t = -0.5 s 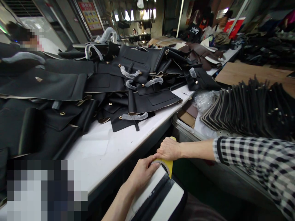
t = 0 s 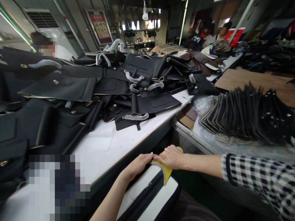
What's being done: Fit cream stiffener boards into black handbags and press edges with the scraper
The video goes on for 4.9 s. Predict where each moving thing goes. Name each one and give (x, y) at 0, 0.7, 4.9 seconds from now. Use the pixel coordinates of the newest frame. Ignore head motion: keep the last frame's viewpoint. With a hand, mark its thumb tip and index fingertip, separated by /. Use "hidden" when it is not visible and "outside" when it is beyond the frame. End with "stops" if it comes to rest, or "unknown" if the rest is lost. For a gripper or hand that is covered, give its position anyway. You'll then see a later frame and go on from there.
yellow scraper: (170, 165) (166, 154) (98, 216)
black handbag with cream stiffener panels: (150, 196) (147, 192) outside
left hand: (155, 155)/(161, 160) (157, 159)/(160, 159) outside
right hand: (154, 157)/(163, 161) (164, 144)/(156, 150) outside

